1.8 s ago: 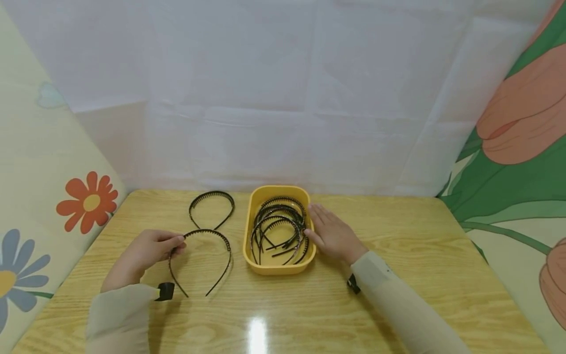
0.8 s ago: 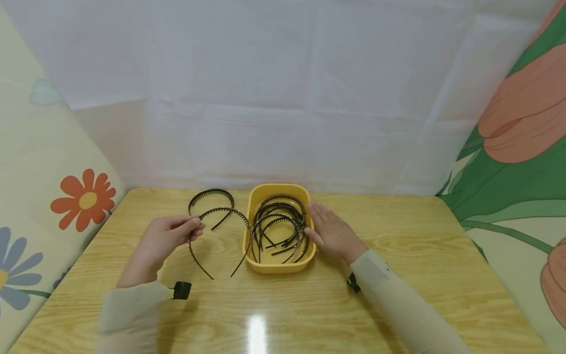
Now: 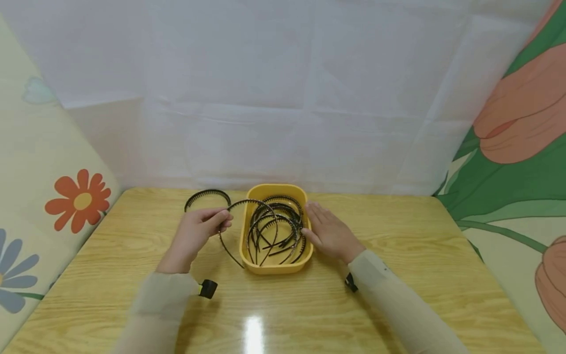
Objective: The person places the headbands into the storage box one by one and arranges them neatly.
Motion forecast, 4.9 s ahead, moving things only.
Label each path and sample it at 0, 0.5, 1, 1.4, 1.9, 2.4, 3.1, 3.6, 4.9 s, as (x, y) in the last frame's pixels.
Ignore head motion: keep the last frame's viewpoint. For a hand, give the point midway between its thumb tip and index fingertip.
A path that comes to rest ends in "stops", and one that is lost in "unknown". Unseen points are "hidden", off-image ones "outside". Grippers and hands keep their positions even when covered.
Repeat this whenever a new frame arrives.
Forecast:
black toothed headband: (249, 230) (265, 225) (273, 231) (274, 232) (274, 233) (275, 232) hidden hidden hidden
left hand: (212, 209) (227, 204) (237, 206) (244, 206) (245, 211) (248, 208) (191, 187) (167, 197) (172, 214)

